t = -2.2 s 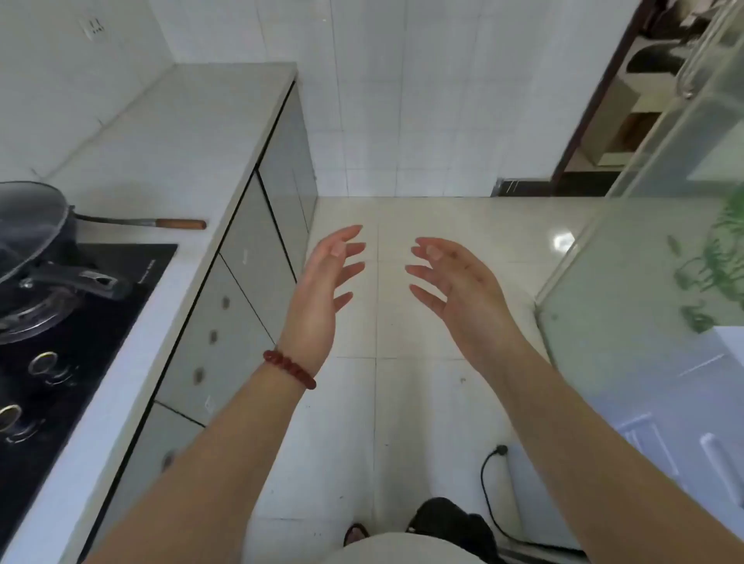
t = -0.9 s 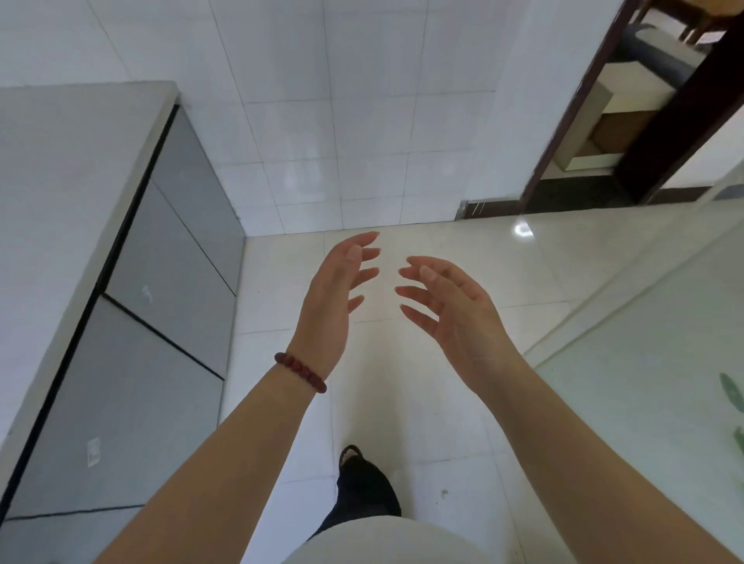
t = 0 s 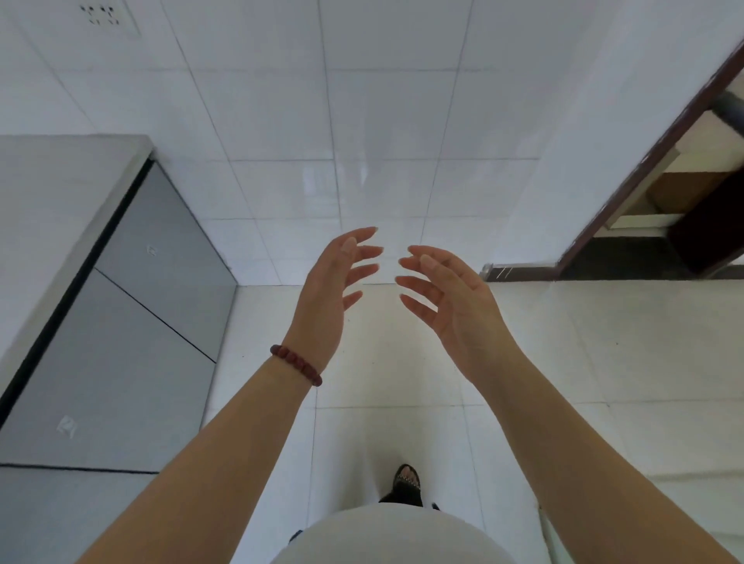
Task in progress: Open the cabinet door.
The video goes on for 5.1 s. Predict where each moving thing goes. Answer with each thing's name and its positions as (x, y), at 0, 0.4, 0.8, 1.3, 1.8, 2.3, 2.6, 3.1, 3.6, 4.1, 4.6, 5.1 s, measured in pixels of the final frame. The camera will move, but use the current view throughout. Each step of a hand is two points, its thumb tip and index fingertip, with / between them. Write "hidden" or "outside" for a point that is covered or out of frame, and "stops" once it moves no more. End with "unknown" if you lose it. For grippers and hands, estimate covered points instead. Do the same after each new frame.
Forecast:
gray cabinet door with black trim: (170, 262) (170, 262) (170, 262) (170, 262) (170, 262) (170, 262) (170, 262) (170, 262) (170, 262) (164, 241) (162, 239) (173, 236)
left hand: (354, 237)/(381, 231) (317, 172)/(339, 172) (253, 86)/(275, 91) (176, 50)/(196, 55) (105, 57)/(115, 67) (71, 133)/(83, 136) (67, 177)/(79, 175) (84, 247)/(100, 238) (88, 260)/(101, 253) (87, 264)/(101, 259) (95, 266)/(109, 261) (91, 252)/(97, 251)
right hand: (420, 260)/(409, 252) (376, 180)/(365, 181) (301, 101)/(293, 99) (220, 60)/(212, 60) (137, 55)/(131, 64) (106, 124)/(98, 132) (103, 162)/(97, 170) (118, 229)/(112, 230) (110, 235)/(104, 241) (115, 239)/(99, 242) (118, 240)/(97, 241) (144, 235)/(127, 238)

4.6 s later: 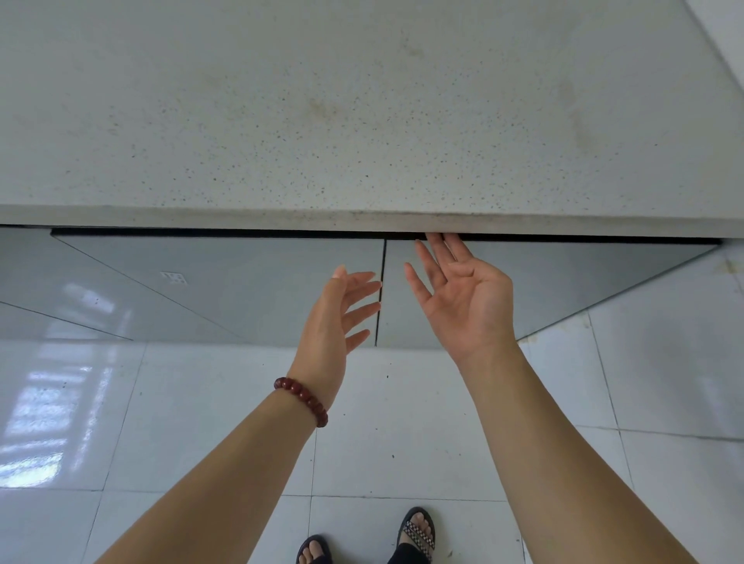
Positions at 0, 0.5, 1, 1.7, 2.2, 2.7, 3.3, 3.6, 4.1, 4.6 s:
gray cabinet door with black trim: (521, 279) (529, 303) (539, 331) (554, 362) (582, 381) (616, 403) (655, 420) (677, 416) stops
left hand: (342, 267)/(379, 275) (341, 270)/(382, 258) (380, 315)/(410, 300) (492, 458)/(487, 412) outside/(577, 507) outside outside outside outside (726, 383)/(678, 354)
right hand: (443, 268)/(438, 228) (460, 321)/(452, 280) (485, 387)/(476, 351) (598, 532)/(561, 477) outside outside outside outside outside outside

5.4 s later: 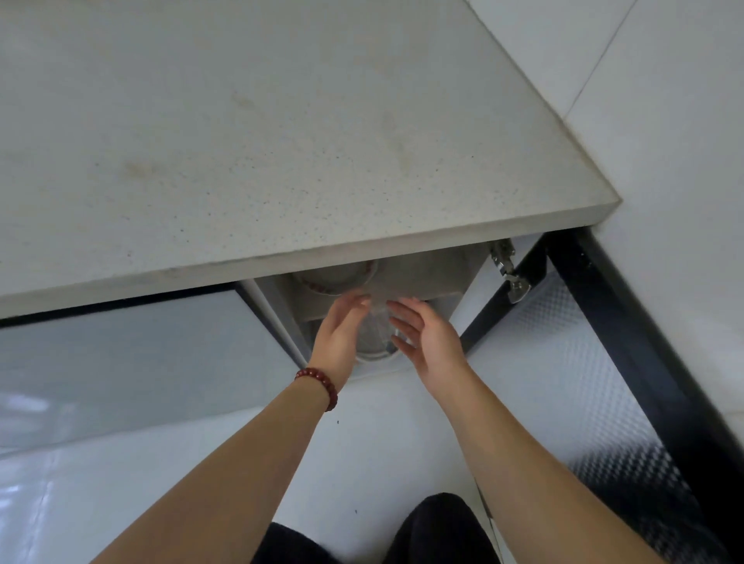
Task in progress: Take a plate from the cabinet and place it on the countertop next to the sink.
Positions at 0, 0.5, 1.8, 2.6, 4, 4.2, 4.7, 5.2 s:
white scalloped plate with red patterns: (335, 273) (335, 273) (335, 273) (335, 273) (337, 262) (338, 265) (354, 280) (358, 282)
left hand: (368, 303)/(372, 290) (339, 301)/(344, 290) (308, 315)/(330, 308) (310, 318)/(329, 309) (359, 317)/(353, 288) (364, 319)/(357, 289) (400, 330)/(393, 298) (366, 329)/(355, 299)
right hand: (408, 300)/(394, 297) (384, 297)/(372, 292) (378, 285)/(366, 286) (390, 286)/(378, 282) (413, 291)/(404, 281) (417, 295)/(408, 284) (426, 296)/(417, 287) (416, 291)/(404, 284)

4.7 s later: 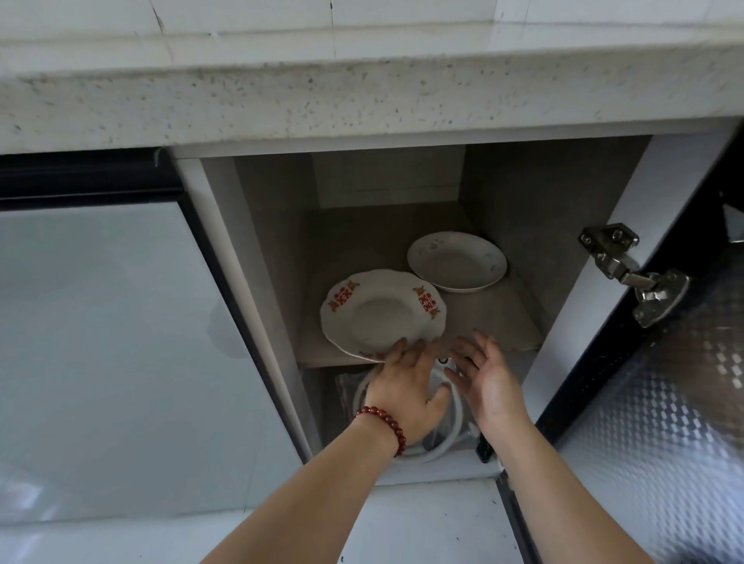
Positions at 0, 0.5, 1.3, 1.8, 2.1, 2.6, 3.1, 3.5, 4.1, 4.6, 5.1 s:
white scalloped plate with red patterns: (382, 314) (386, 316) (392, 320) (394, 322) (400, 324) (406, 328) (413, 337) (424, 346) (483, 327) hidden hidden
left hand: (445, 382)/(435, 336) (394, 375)/(381, 333) (394, 363)/(375, 323) (410, 374)/(385, 334) (402, 357)/(374, 325) (377, 318)/(352, 317) (321, 285)/(353, 305) (315, 283)/(350, 311) (244, 210)/(329, 314) outside/(143, 173) unknown
right hand: (485, 337)/(470, 327) (469, 331)/(451, 322) (470, 324)/(453, 317) (481, 326)/(464, 319) (483, 324)/(463, 317) (489, 326)/(471, 319) (494, 318)/(481, 316) (511, 318)/(497, 320) (655, 283)/(603, 293) outside unknown

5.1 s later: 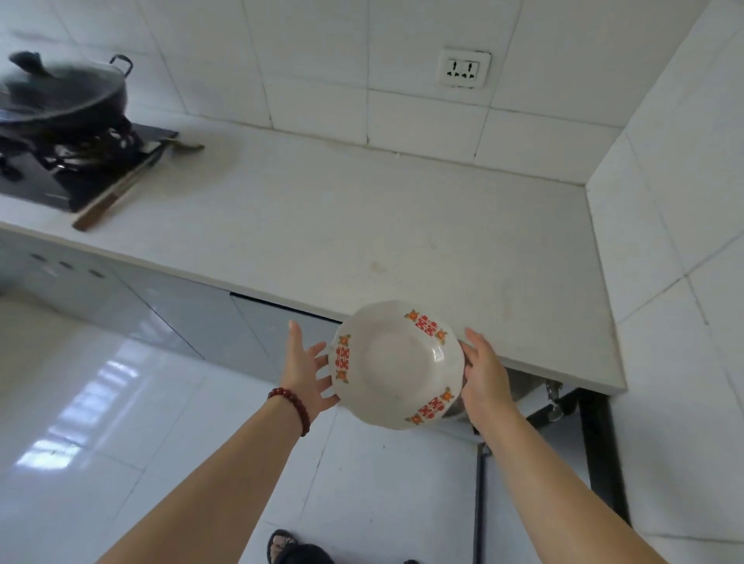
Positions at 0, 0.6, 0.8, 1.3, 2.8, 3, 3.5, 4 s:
white scalloped plate with red patterns: (396, 364) (164, 310) (47, 319) outside outside outside outside outside
left hand: (297, 323)/(330, 344) outside/(83, 309) outside outside outside outside outside outside
right hand: (467, 333)/(454, 334) (218, 262)/(190, 272) (96, 261)/(54, 273) outside outside outside outside outside

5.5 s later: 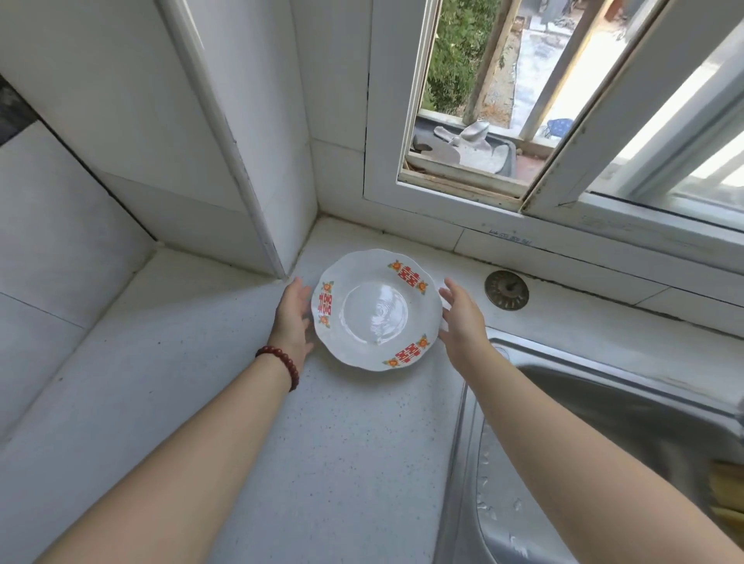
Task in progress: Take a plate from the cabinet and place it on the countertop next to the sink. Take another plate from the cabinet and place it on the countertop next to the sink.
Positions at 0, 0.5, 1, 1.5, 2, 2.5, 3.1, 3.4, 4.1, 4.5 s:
left hand: (298, 278)/(311, 286) (310, 308)/(330, 293) outside/(324, 556) unknown
right hand: (450, 284)/(443, 280) (436, 310)/(447, 281) outside/(456, 522) outside unknown

